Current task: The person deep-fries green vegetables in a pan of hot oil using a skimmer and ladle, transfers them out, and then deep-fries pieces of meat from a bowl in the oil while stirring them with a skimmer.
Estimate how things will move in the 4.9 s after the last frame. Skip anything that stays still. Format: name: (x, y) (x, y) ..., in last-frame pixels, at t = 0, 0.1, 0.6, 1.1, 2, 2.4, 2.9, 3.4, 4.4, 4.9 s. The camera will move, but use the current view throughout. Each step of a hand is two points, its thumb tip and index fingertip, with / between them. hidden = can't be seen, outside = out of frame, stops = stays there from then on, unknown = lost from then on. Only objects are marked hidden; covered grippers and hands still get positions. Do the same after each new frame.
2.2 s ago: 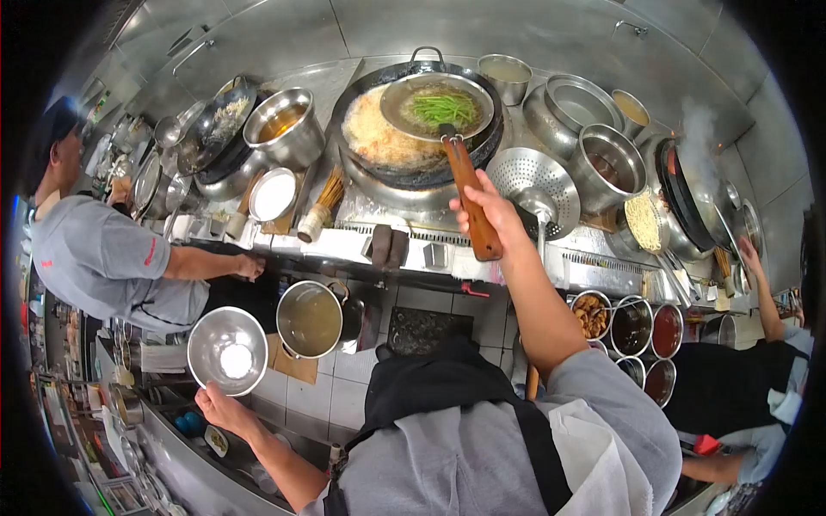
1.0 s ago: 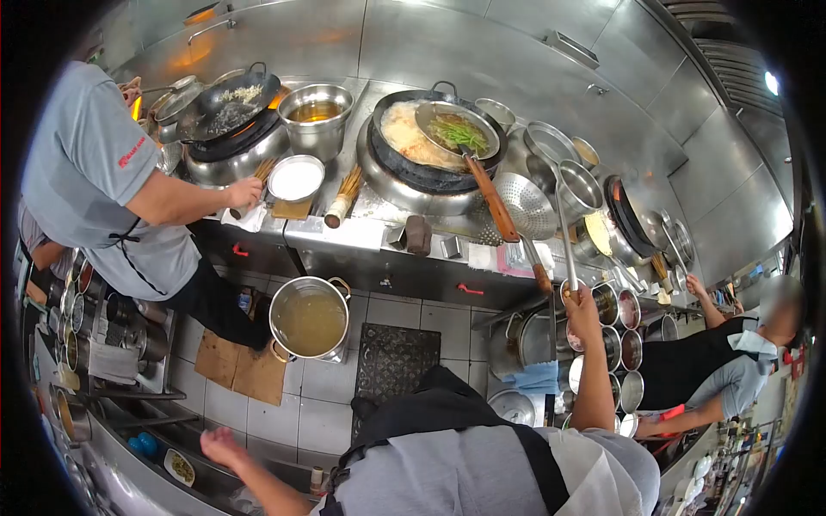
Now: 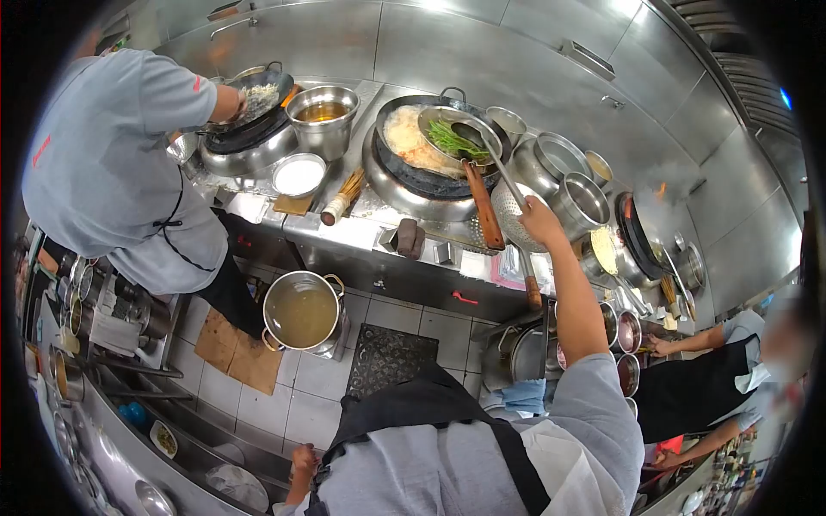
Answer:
long steel ladle with wooden grip: (503, 170) (502, 166) (496, 168) (445, 164) (459, 127) (456, 125) (490, 161) (502, 167) (508, 177) (506, 191)
left hand: (315, 444)/(318, 447) (314, 436)/(317, 439) (303, 419)/(305, 418) (315, 433)/(317, 433) (297, 428)/(300, 428) (317, 448)/(319, 449) (315, 422)/(316, 421) (336, 417)/(334, 415) (328, 415)/(328, 413) (340, 412)/(340, 408)
right hand: (523, 214)/(527, 196) (528, 222)/(533, 198) (507, 209)/(511, 193) (485, 215)/(484, 194) (506, 150)/(495, 138) (486, 153)/(486, 141) (501, 201)/(504, 192) (509, 210)/(516, 194) (513, 223)/(521, 204) (517, 246)/(526, 225)

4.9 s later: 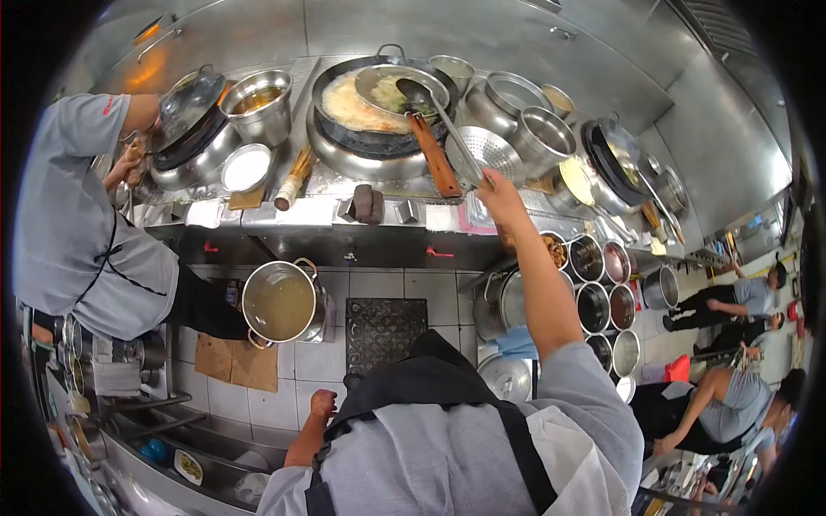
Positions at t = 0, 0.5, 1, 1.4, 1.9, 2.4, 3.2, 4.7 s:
long steel ladle with wooden grip: (456, 135) (509, 200) hidden hidden hidden hidden hidden hidden
left hand: (338, 395)/(337, 391) (340, 401)/(340, 400) (363, 428)/(363, 432) (326, 464)/(322, 461) outside outside outside outside
right hand: (477, 191)/(483, 167) (522, 269)/(534, 242) (428, 248)/(420, 231) (398, 357)/(395, 353) (310, 391)/(312, 387) (314, 384)/(312, 380) (304, 371)/(303, 367) (318, 377)/(319, 374)

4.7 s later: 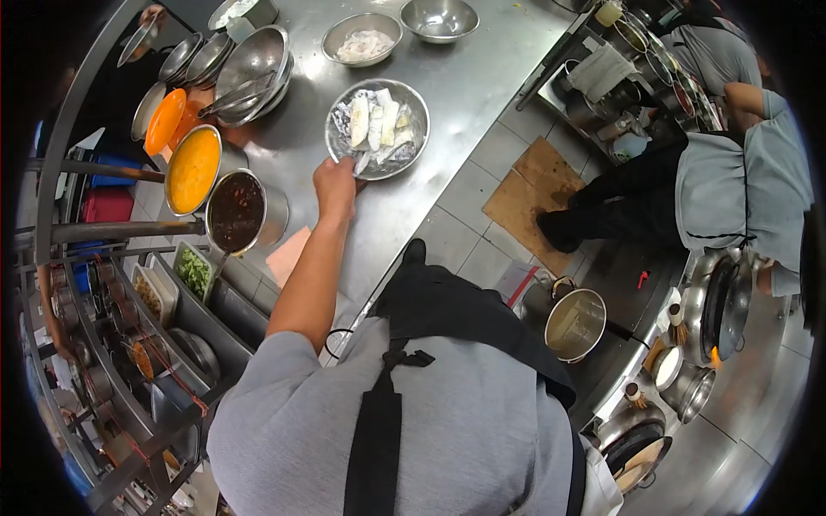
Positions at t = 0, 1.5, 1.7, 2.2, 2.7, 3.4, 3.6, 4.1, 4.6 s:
pink cloth: (288, 257) (308, 267) (303, 254) (308, 250) (320, 258) (320, 258) (320, 258) hidden hidden
left hand: (353, 159)/(358, 162) (310, 234)/(301, 224) (302, 256)/(295, 245) (311, 253)/(305, 255) (325, 194)/(312, 200) (369, 71)/(353, 55) (355, 66)/(352, 60) (452, 72)/(441, 58) (519, 314)/(528, 300)
right hand: (509, 333)/(508, 332) (512, 324)/(512, 323) (509, 320)/(508, 319) (500, 307)/(499, 306) (502, 317)/(499, 318) (503, 337)/(501, 334) (503, 338)/(501, 337) (501, 346)/(500, 345) (423, 406)/(422, 406)

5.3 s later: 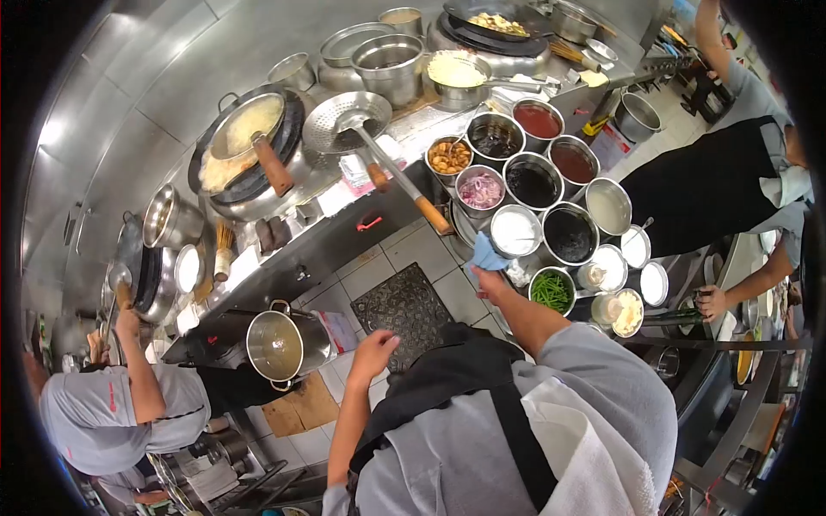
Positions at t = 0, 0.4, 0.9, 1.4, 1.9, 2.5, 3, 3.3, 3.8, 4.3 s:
long steel ladle with wooden grip: (391, 168) (391, 168) (391, 168) (391, 168) (391, 168) (391, 168) (391, 168) (391, 168) (354, 106) (288, 117)
blue cloth: (487, 254) (481, 257) (467, 279) (479, 264) stops
left hand: (397, 340)/(391, 336) (466, 283)/(463, 276) (446, 324)/(438, 305) (400, 417)/(403, 412) (391, 441)/(392, 440) (368, 398)/(372, 396) (258, 163)/(276, 165) (270, 163)/(272, 166) (256, 182)/(258, 184) (256, 181)/(260, 184)
right hand: (469, 263)/(474, 267) (465, 257)/(450, 265) (456, 279)/(454, 286) (495, 352)/(496, 345) (443, 357)/(443, 348) (453, 339)/(461, 334) (441, 292)/(446, 295) (455, 253)/(449, 262) (387, 155)/(386, 136) (304, 134)/(303, 120)

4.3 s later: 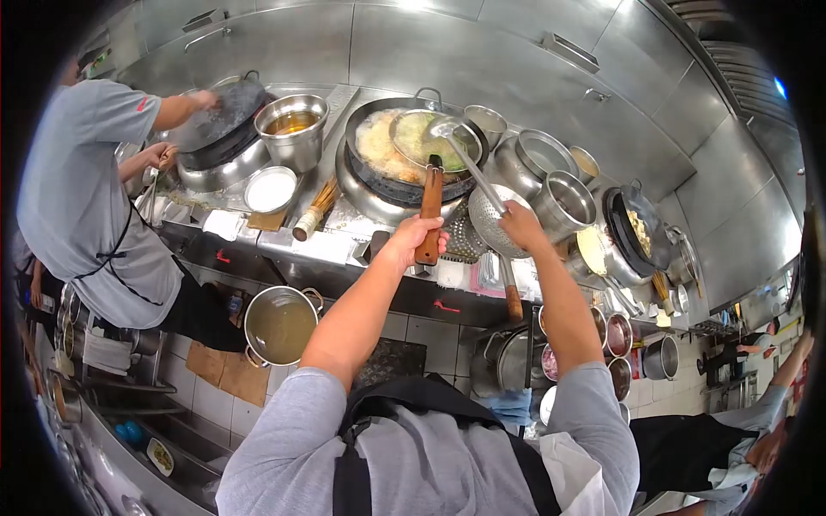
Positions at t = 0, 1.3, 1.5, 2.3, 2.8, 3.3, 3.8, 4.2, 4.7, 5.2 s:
long steel ladle with wooden grip: (478, 174) (457, 177) (461, 174) (469, 202) (523, 218) (519, 278) (516, 292) stops
left hand: (443, 219)/(439, 222) (390, 205)/(398, 200) (395, 212)/(400, 202) (379, 236)/(379, 222) (384, 332)/(376, 317) (346, 445)/(345, 443) (343, 435)/(338, 429) (323, 462)/(320, 460) (333, 485)/(337, 481) (320, 510)/(321, 506)
right hand: (501, 220)/(506, 206) (471, 219)/(472, 218) (465, 217)/(468, 215) (487, 261)/(485, 252) (526, 291)/(529, 276) (529, 337)/(538, 323) (448, 443)/(451, 445) (439, 465)/(443, 465) (419, 420)/(420, 419) (408, 407)/(410, 406)

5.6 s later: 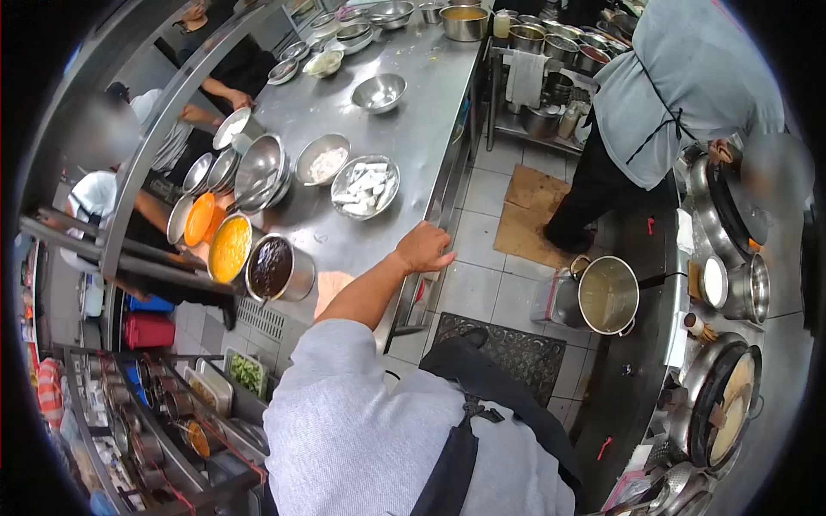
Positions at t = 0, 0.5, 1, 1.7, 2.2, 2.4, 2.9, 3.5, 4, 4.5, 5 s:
left hand: (452, 255)/(440, 249) (466, 220)/(456, 211) (511, 341)/(503, 338) (552, 396)/(554, 390) (571, 421)/(571, 418) (581, 411)/(580, 409) (564, 410)/(562, 410) (552, 371)/(549, 369) (518, 346)/(517, 345) (519, 317)/(518, 315) (503, 341)/(506, 338)
right hand: (535, 417)/(535, 416) (532, 409)/(535, 408) outside (515, 454)/(518, 450) (470, 461)/(471, 459) (466, 440)/(462, 439) (500, 458)/(498, 459) (503, 463)/(501, 461) (473, 437)/(471, 436) (477, 435)/(474, 437) (478, 442)/(474, 442)

